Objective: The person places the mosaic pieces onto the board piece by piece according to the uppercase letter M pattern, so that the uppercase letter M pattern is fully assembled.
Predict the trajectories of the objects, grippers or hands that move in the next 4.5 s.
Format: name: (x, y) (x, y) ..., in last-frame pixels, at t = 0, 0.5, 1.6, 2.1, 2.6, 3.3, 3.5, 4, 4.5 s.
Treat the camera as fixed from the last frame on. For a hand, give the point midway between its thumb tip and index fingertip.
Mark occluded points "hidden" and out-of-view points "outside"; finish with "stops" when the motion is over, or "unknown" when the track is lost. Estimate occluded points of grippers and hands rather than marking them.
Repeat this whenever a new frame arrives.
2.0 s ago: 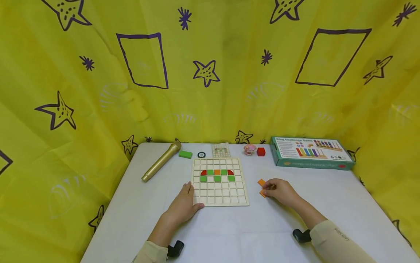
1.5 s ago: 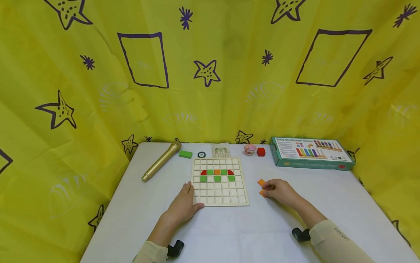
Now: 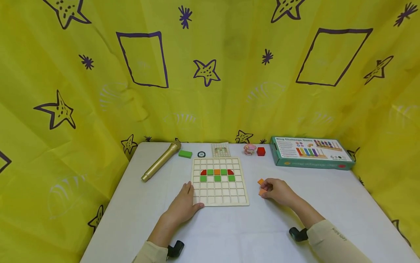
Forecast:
orange square mosaic tile: (262, 191) (258, 189) (243, 183) (235, 181) (225, 180) (214, 181) (211, 182) (206, 184) (203, 184)
right hand: (264, 193) (261, 189) (246, 182) (238, 180) (228, 180) (217, 181) (214, 181) (208, 183) (206, 184)

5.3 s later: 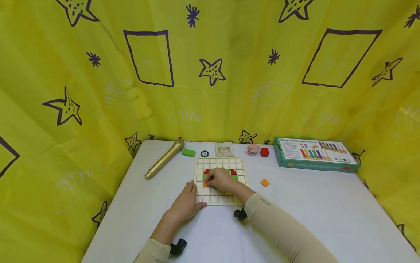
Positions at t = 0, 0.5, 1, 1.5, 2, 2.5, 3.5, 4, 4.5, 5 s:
right hand: (208, 185) (210, 185) (219, 183) (231, 183) (245, 182) (258, 182) (267, 183) stops

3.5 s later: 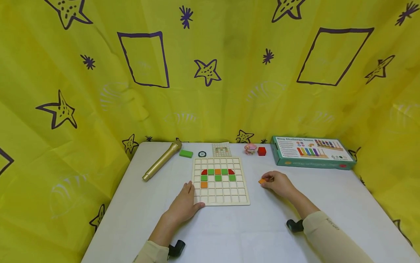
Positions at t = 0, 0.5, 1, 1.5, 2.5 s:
orange square mosaic tile: (262, 181) (262, 182) (261, 182) (260, 183) (246, 180)
right hand: (264, 183) (265, 183) (264, 185) (263, 184) (250, 180)

